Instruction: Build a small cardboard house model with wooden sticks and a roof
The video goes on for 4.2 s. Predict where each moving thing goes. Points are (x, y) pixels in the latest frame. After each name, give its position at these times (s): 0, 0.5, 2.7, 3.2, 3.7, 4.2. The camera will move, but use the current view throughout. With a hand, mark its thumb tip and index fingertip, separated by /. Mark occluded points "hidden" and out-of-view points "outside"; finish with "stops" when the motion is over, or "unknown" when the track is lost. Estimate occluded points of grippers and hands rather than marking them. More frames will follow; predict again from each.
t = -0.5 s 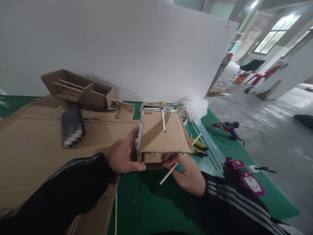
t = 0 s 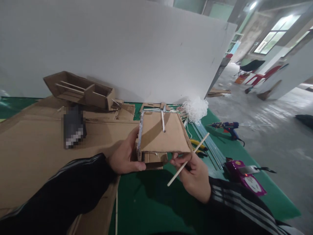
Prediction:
small cardboard house model with roof: (157, 130) (153, 121) (153, 121) (153, 121) (153, 121) (157, 121)
long wooden stick: (188, 160) (198, 188) (205, 176) (198, 163) (185, 153) (188, 156)
right hand: (172, 161)/(177, 166) (180, 198)/(188, 192) (195, 172)/(181, 159) (190, 157)/(179, 155) (183, 152)/(174, 144) (186, 157)/(176, 142)

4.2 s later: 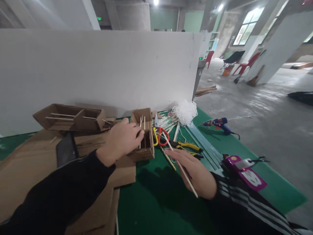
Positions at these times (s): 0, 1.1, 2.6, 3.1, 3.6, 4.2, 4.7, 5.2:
small cardboard house model with roof: (143, 137) (149, 160) (152, 165) (152, 165) (153, 165) (152, 164) (150, 163) (153, 168)
long wooden stick: (179, 164) (182, 171) (198, 164) stops
left hand: (145, 132)/(139, 136) (146, 194)/(151, 191) (148, 198)/(153, 197) (148, 197)/(153, 196) (149, 196)/(152, 195) (145, 197)/(152, 195) (144, 201)/(152, 194) (137, 205)/(151, 196)
right hand: (178, 165)/(165, 153) (176, 168)/(172, 173) (180, 169)/(177, 173) stops

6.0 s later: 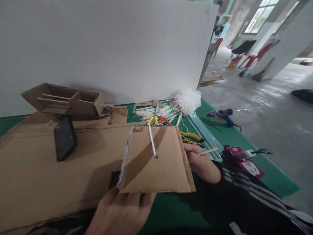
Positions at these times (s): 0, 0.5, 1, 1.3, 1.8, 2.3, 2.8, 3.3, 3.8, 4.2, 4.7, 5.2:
small cardboard house model with roof: (156, 161) (153, 159) (150, 155) (148, 152) stops
long wooden stick: (200, 154) (198, 155) (201, 162) (200, 167) (199, 167) (199, 167) (199, 168) (196, 172) (196, 172) (194, 171) (202, 167) (204, 167)
left hand: (135, 190)/(147, 187) (153, 220)/(152, 183) (144, 182)/(143, 184) (143, 174)/(141, 186) (144, 180)/(145, 182) (149, 179)/(148, 187) (147, 180)/(147, 187) (147, 180)/(146, 187) (153, 182)/(149, 186) (142, 178)/(146, 187) (145, 178)/(146, 191) (143, 178)/(146, 186)
right hand: (179, 158)/(178, 162) (179, 158)/(179, 162) (180, 163)/(181, 168) (183, 169)/(181, 173) (183, 169)/(181, 174) (183, 168)/(181, 174) (183, 169)/(182, 173) (184, 173)/(182, 178) (186, 173)/(182, 180) (184, 173)/(181, 177) (182, 167)/(182, 173) (187, 166)/(185, 172)

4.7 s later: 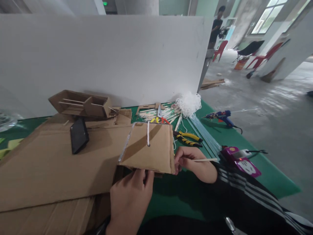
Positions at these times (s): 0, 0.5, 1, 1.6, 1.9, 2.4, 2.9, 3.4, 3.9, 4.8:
long wooden stick: (193, 161) (194, 160) (191, 162) (192, 162) (194, 163) (191, 166) (191, 167) (211, 170) (207, 184) (191, 192)
left hand: (143, 168)/(145, 180) (142, 168)/(145, 177) (144, 168)/(147, 176) (145, 184)/(144, 174) (142, 184)/(145, 175) (143, 186)/(143, 177) stops
right hand: (176, 160)/(175, 165) (178, 158)/(177, 164) (176, 162)/(176, 166) (177, 161)/(176, 166) (179, 160)/(178, 168) (179, 167)/(175, 172) (180, 167)/(176, 172) (195, 164)/(191, 172) (205, 190)/(191, 171) (187, 193)/(172, 182)

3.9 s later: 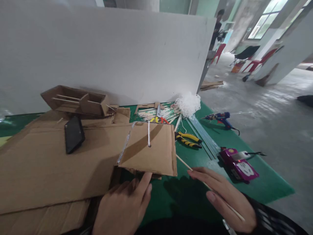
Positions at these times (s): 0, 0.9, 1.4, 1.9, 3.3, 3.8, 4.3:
long wooden stick: (208, 186) (192, 194) (193, 197) (195, 204) (183, 202) (182, 201) (181, 200)
blue hot glue gun: (222, 117) (222, 117) (222, 117) (222, 117) hidden (241, 108) (263, 131)
left hand: (142, 187)/(143, 182) (142, 188)/(145, 179) (152, 195)/(157, 176) (166, 190)/(176, 179) (167, 187)/(174, 182) stops
right hand: (206, 192)/(191, 173) (187, 195)/(173, 185) (189, 194)/(171, 185) (192, 198)/(171, 191) unknown

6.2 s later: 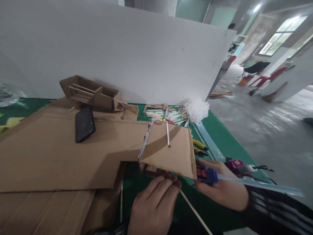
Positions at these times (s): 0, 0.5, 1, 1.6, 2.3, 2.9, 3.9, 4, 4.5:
blue hot glue gun: (204, 175) (205, 174) (204, 174) (204, 174) (206, 176) (205, 177) (233, 126) stops
right hand: (196, 178)/(199, 181) (196, 178)/(199, 181) (197, 178)/(200, 181) (197, 178)/(200, 181) (198, 179)/(198, 179) (200, 181)/(198, 181) (227, 129)/(226, 125) (225, 130)/(225, 127) (230, 134)/(233, 134)

